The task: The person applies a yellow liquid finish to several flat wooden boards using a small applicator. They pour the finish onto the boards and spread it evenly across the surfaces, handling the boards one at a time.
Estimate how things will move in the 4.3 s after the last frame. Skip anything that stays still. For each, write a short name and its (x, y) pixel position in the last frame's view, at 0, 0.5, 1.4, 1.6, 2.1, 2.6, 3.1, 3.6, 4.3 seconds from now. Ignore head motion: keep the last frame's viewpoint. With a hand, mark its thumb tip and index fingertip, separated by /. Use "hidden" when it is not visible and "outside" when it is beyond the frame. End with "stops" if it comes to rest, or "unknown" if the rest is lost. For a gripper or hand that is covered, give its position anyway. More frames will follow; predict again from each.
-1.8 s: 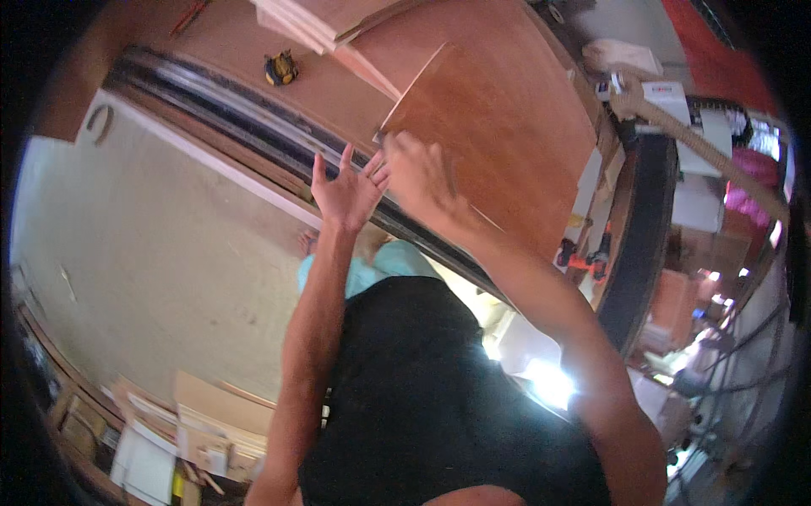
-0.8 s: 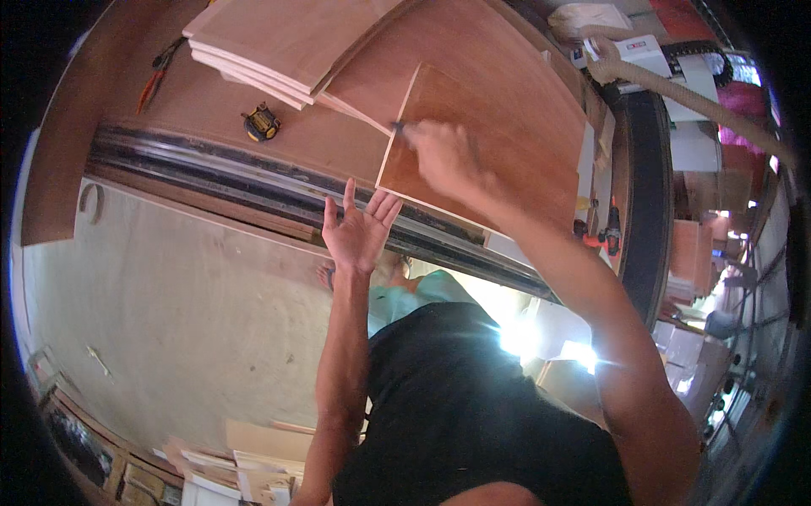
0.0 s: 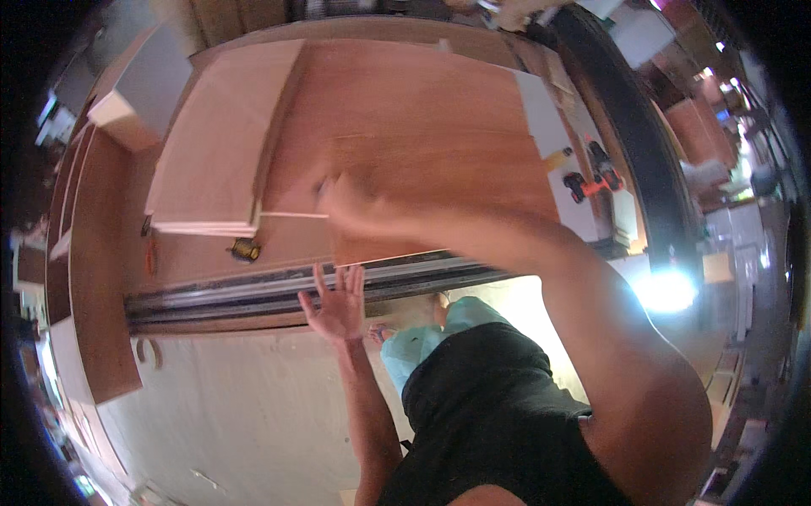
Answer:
flat metal scraper: (319, 190) (554, 182) (560, 174) (555, 167) (524, 77) (462, 40) (553, 6) (584, 189) (418, 191)
dark reddish wooden board: (437, 190) (437, 190) (464, 200) (468, 218) (482, 171) (476, 138) (480, 125) stops
left hand: (299, 289)/(316, 259) (267, 266)/(276, 255) (278, 233)/(317, 237) (299, 279)/(341, 270) (393, 285)/(411, 251) (487, 232)/(486, 223) (449, 249)/(426, 245) (402, 205)/(369, 196) (261, 208)/(233, 182)
right hand: (317, 188)/(327, 187) (556, 177)/(559, 184) (583, 177)/(555, 185) (578, 169)/(552, 184) (540, 72)/(523, 81) (467, 29)/(463, 37) (575, 13)/(559, 7) (608, 192)/(595, 197) (453, 185)/(452, 184)

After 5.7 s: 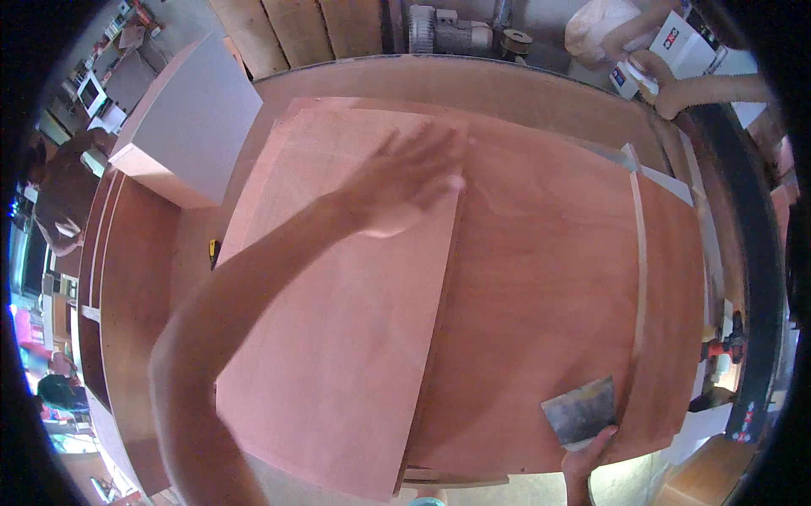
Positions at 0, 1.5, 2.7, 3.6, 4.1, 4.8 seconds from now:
flat metal scraper: (580, 412) (394, 389) (578, 476) (525, 453) (544, 473) (693, 431)
light plywood board: (342, 291) (314, 276) (518, 425) (467, 367) (487, 371) (477, 377)
light plywood board: hidden hidden (356, 397) (286, 358) (271, 302) (271, 302)
left hand: (423, 172)/(435, 140) (238, 300)/(231, 315) outside (281, 431)/(290, 427) outside/(385, 481) outside/(434, 488)
right hand: (613, 431)/(606, 407) (441, 422)/(422, 386) (598, 494)/(581, 469) (558, 467)/(541, 437) (582, 487)/(563, 464) (690, 445)/(695, 429)

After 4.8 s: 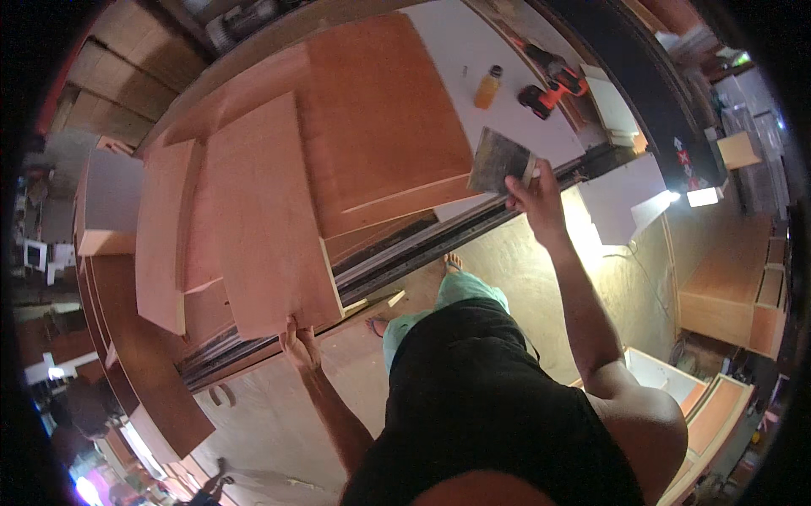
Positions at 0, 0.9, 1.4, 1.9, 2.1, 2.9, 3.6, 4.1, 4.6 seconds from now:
flat metal scraper: (501, 163) (356, 221) (296, 267) (257, 221) (308, 187) (319, 187) (508, 227) (505, 164) (505, 164)
plastic bottle of yellow finish: (488, 87) (488, 87) (486, 96) (557, 102) (555, 125) (552, 126) (600, 149) (587, 201) (538, 190)
small black bottle cap: (495, 71) (495, 71) (491, 83) (567, 97) (563, 121) (558, 123) (605, 146) (585, 200) (497, 218)
left hand: (287, 319)/(279, 306) (360, 241)/(363, 229) (321, 277)/(306, 279) (246, 240)/(239, 229) (284, 208)/(285, 192) (293, 214)/(289, 201) (485, 228)/(481, 222) (532, 227)/(512, 203) (544, 203)/(522, 184)
right hand: (507, 179)/(516, 164) (489, 142)/(482, 143) (501, 89)/(490, 90) (566, 104)/(538, 100) (568, 125)/(542, 122) (561, 123)/(540, 123) (606, 152)/(587, 146) (596, 196)/(576, 196) (545, 172)/(521, 180)

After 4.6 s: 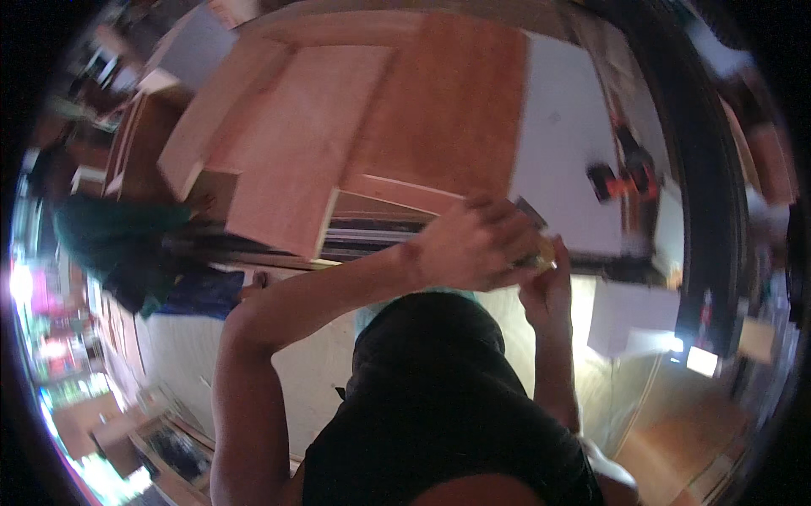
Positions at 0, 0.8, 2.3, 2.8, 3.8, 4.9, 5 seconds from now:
plastic bottle of yellow finish: (540, 253) (341, 149) (281, 62) (291, 76) (278, 31) (269, 57) (277, 55)
small black bottle cap: (488, 259) (222, 187) (219, 301) (223, 308) (227, 308) stops
left hand: (531, 266)/(520, 236) (223, 177)/(241, 190) (245, 307)/(247, 301) (249, 312)/(251, 307) (252, 311)/(253, 305) stops
right hand: (559, 241)/(533, 237) (375, 132)/(368, 132) (262, 81)/(279, 59) (277, 91)/(295, 70) (256, 47)/(274, 35) (253, 74)/(270, 58) (257, 69)/(276, 56)

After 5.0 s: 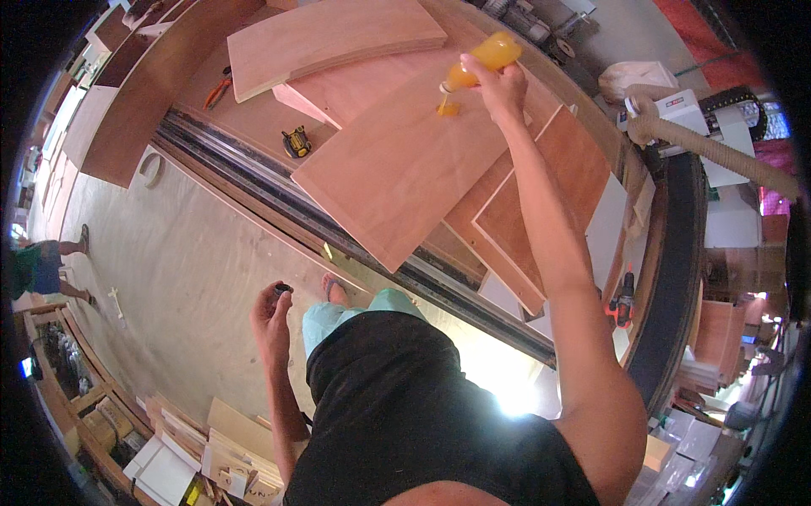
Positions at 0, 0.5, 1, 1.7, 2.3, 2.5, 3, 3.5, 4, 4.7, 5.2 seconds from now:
plastic bottle of yellow finish: (483, 61) (513, 47) (515, 68) (543, 52) (511, 86) (513, 107) (547, 97) (518, 111) (540, 159) (620, 311) (593, 290)
small black bottle cap: (283, 288) (300, 269) (291, 264) (298, 279) (300, 280) (295, 280) (319, 209) (418, 94) (473, 132) (651, 325) (607, 286)
left hand: (287, 293)/(284, 283) (297, 278)/(294, 266) (287, 271)/(286, 259) (291, 283)/(289, 271) (298, 287)/(295, 275) (294, 285)/(290, 274) (313, 217)/(313, 202) (413, 118)/(417, 97) (449, 153)/(456, 138) (604, 291)/(625, 300) (609, 318)/(627, 317)
right hand: (464, 58)/(477, 59) (515, 25)/(526, 36) (484, 65)/(499, 66) (563, 22)/(571, 31) (488, 78)/(506, 80) (492, 97)/(510, 101) (571, 94)/(543, 90) (556, 108)/(524, 108) (555, 158)/(536, 155) (604, 290)/(585, 276) (583, 280)/(575, 276)

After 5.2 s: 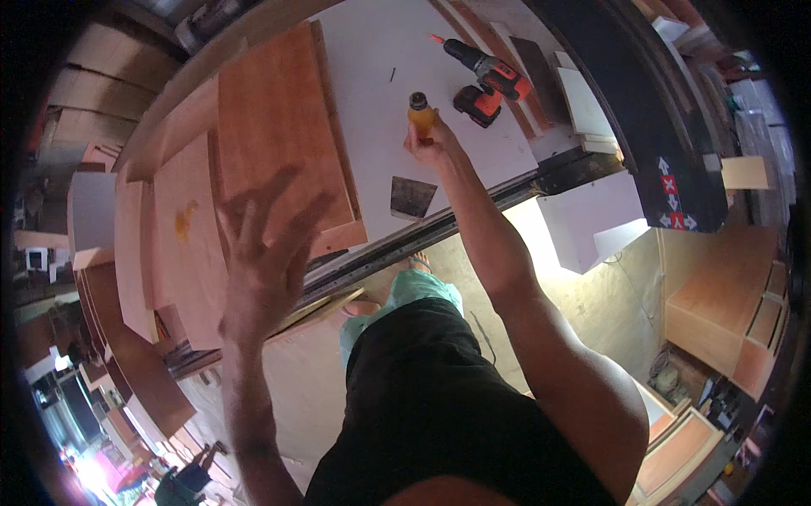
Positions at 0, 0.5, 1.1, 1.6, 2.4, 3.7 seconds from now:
flat metal scraper: (412, 197) (412, 197) (404, 200) (385, 200) (181, 302) (181, 247)
light plywood board: (188, 234) (188, 234) (188, 234) (188, 234) (200, 263) (203, 267)
plastic bottle of yellow finish: (421, 118) (402, 121) stops
left hand: (308, 233)/(320, 196) (313, 316)/(293, 280) (314, 333)/(294, 313) (217, 364)/(204, 362) (208, 334)/(193, 333) (198, 309)/(183, 304)
right hand: (433, 106)/(414, 119) (422, 139)/(415, 150) (415, 218)/(404, 191) (395, 207)/(395, 183) (190, 296)/(178, 277) (180, 241)/(181, 227)

